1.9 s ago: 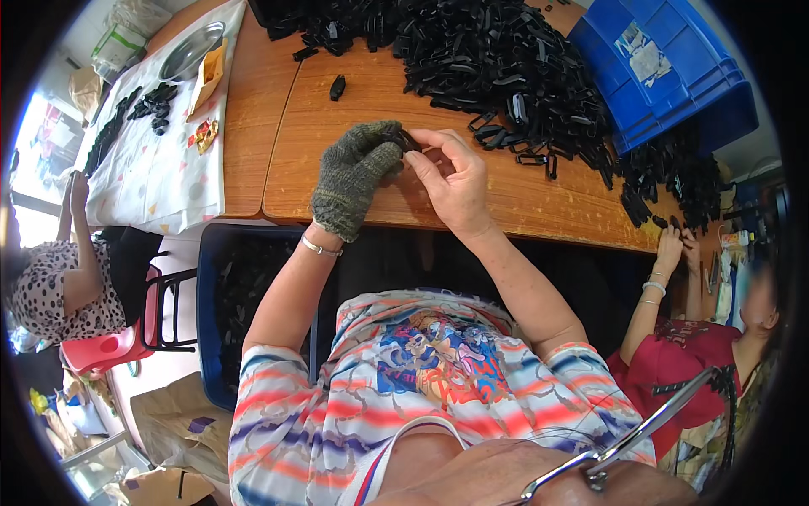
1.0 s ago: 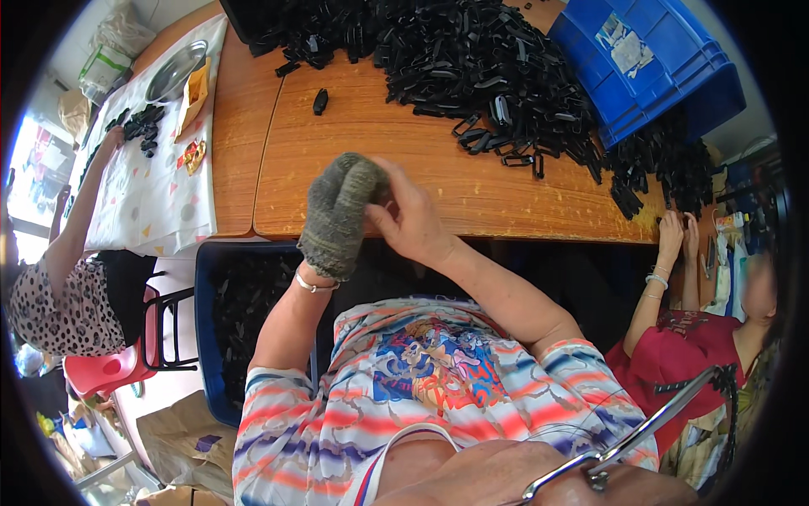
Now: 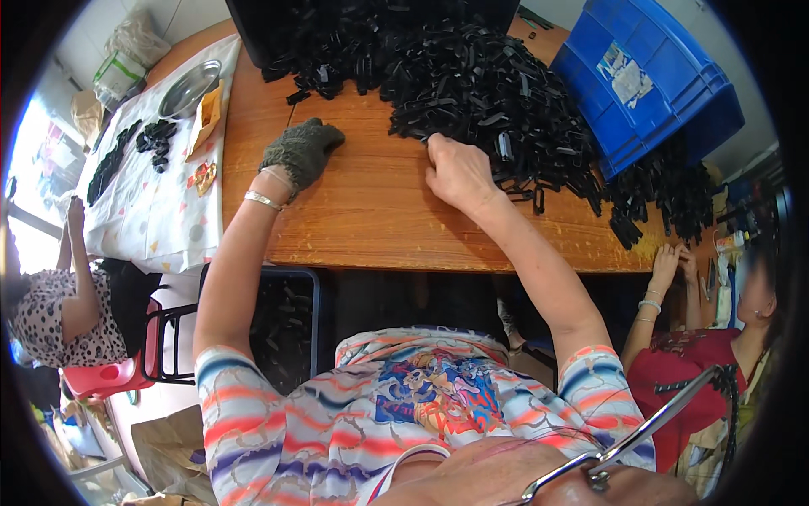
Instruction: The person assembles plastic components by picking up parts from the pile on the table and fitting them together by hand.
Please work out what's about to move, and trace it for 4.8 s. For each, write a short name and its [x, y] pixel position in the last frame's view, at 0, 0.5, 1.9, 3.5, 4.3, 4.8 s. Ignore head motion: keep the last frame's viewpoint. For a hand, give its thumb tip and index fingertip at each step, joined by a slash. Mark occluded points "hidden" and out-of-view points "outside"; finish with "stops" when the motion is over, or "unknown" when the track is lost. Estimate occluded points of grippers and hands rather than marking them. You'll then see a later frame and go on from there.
black plastic cover: [332, 143] [340, 159] [390, 182] hidden hidden hidden
bunch of black plastic parts: hidden hidden hidden [391, 92] [369, 132] [355, 131]
left hand: [326, 150]/[336, 137] [333, 168]/[342, 150] [388, 193]/[393, 173] [410, 83]/[412, 68] [390, 103]/[387, 86] [395, 50]/[380, 31]
right hand: [435, 163]/[438, 153] [437, 179]/[435, 159] [396, 201]/[400, 182] [418, 141]/[415, 139] [431, 143]/[424, 138] [427, 144]/[417, 136]

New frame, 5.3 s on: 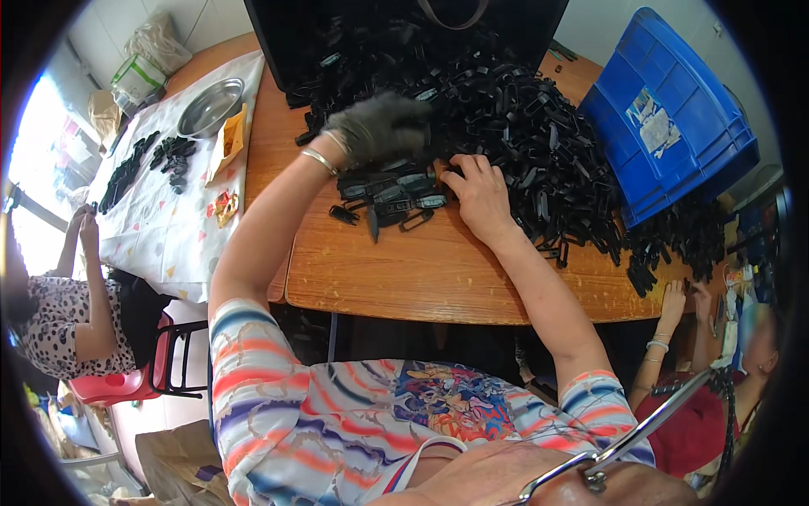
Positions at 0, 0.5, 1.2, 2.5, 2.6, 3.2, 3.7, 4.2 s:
bunch of black plastic parts: hidden [324, 80] [371, 132] hidden hidden hidden hidden hidden
black plastic slotted frame: hidden hidden hidden [493, 297] [493, 297] [493, 297] [471, 298] [427, 298]
black plastic cover: hidden hidden hidden hidden [410, 245] [393, 286] [407, 288] [413, 293]
black plastic slotted frame: hidden hidden hidden [430, 245] [430, 245] [458, 270] stops
left hand: [413, 129]/[417, 101] [332, 60]/[310, 51] [394, 111]/[387, 88] [417, 242]/[419, 225] [408, 240]/[411, 222] [390, 301]/[385, 271] [401, 294]/[401, 274] [405, 299]/[407, 278]
right hand: [459, 185]/[448, 176] [456, 189]/[443, 178] [463, 179]/[448, 158] [454, 229]/[442, 209] [454, 237]/[442, 216] [479, 267]/[480, 256] [473, 310]/[484, 303] [423, 309]/[426, 288]

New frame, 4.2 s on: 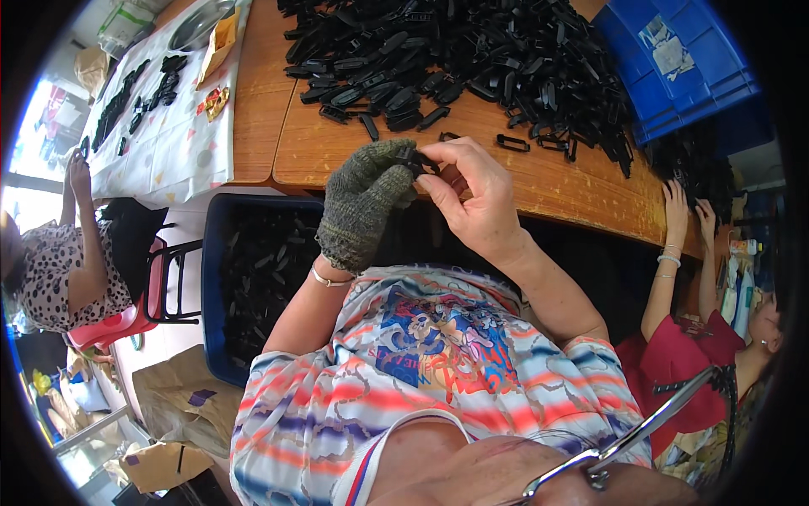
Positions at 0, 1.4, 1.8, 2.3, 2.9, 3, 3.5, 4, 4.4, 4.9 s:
black plastic slotted frame: [450, 137] [455, 143] [450, 145] [455, 148] [441, 137] [419, 134] [407, 140] hidden hidden hidden
black plastic cover: [334, 114] [334, 114] [341, 117] [338, 116] [334, 115] [358, 125] [391, 138] hidden hidden hidden
black plastic cover: [369, 126] [369, 126] [369, 126] [369, 126] [369, 126] [369, 126] [369, 126] [369, 126] [361, 134] [395, 121]
left hand: [403, 169]/[406, 151] [312, 169]/[314, 146] [332, 123]/[338, 105] [339, 120]/[335, 110] [338, 138]/[332, 116] [357, 142]/[355, 120] [389, 152]/[389, 132] [374, 185]/[378, 184] [285, 200]/[279, 187] [350, 97]/[344, 88]
right hand: [423, 179]/[426, 153] [458, 158]/[461, 140] [456, 159]/[457, 145] [468, 157]/[468, 148] [437, 145]/[443, 129] [415, 144]/[422, 128] [400, 155]/[403, 132] [361, 219]/[370, 174] [357, 166]/[371, 152] [388, 159]/[406, 144]

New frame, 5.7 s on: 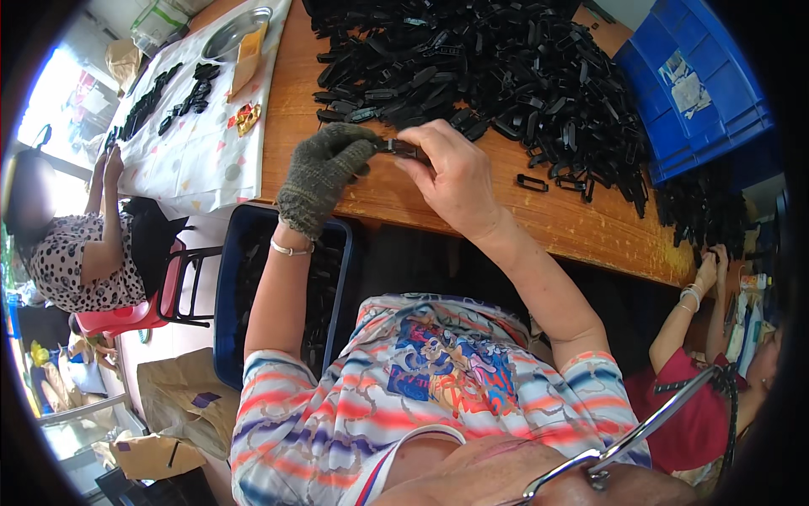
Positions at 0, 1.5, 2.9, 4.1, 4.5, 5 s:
black plastic cover: [408, 151] [414, 183] hidden hidden hidden hidden
black plastic slotted frame: [382, 144] [410, 178] hidden hidden hidden hidden
black plastic slotted frame: [391, 143] [391, 143] [461, 169] [448, 172] hidden hidden
black plastic cover: hidden hidden [434, 162] [434, 172] [437, 210] hidden
left hand: [366, 143]/[367, 136] [394, 183]/[401, 170] [428, 174]/[424, 164] [429, 181]/[435, 163] [422, 198]/[434, 204] [335, 210]/[341, 188]
right hand: [403, 166]/[408, 143] [399, 202]/[413, 164] [470, 172]/[472, 165] [441, 191]/[447, 165] [411, 227]/[429, 198] [501, 194]/[502, 172]

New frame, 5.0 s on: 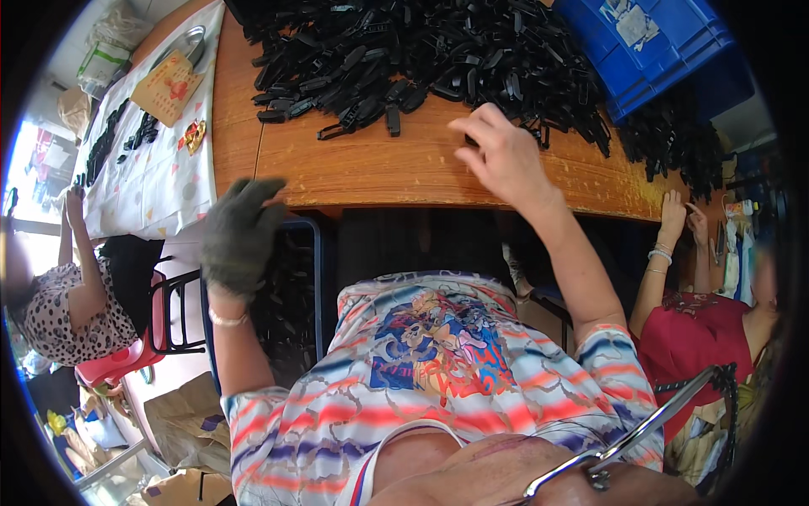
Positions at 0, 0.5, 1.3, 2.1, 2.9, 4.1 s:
black plastic slotted frame: [473, 139] [471, 145] [424, 135] hidden hidden hidden
black plastic cover: [393, 120] [417, 97] [409, 138] [402, 188] hidden hidden
left hand: [288, 205]/[291, 182] [398, 129]/[404, 112] [408, 153]/[406, 127] [390, 178]/[399, 175] [276, 204]/[270, 186] [309, 169]/[312, 151]
right hand: [452, 157]/[450, 135] [466, 154]/[465, 134] [418, 155]/[424, 134] [386, 207]/[394, 175] [367, 118]/[355, 104] [345, 134]/[349, 124]

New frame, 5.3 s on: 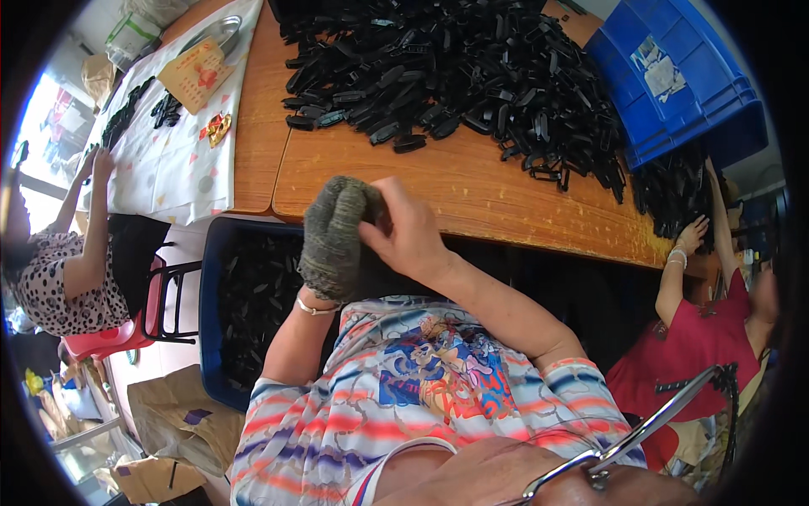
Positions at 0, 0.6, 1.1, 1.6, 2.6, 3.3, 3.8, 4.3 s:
black plastic cover: [408, 143] [408, 143] [420, 168] [436, 165] [448, 166] hidden hidden hidden
black plastic slotted frame: hidden hidden [464, 146] [470, 165] [462, 169] hidden hidden hidden
left hand: [357, 193]/[371, 197] [370, 175]/[368, 156] [421, 165]/[415, 153] [438, 172]/[421, 162] [438, 173]/[439, 156] [390, 189]/[397, 202] [330, 186]/[334, 169] [441, 145]/[439, 130]
right hand: [352, 226]/[369, 191] [463, 140]/[463, 131] [467, 149]/[472, 142] [472, 165]/[475, 156] [454, 182]/[461, 167] [380, 238]/[403, 204] [505, 146]/[511, 132] [468, 181]/[471, 169]

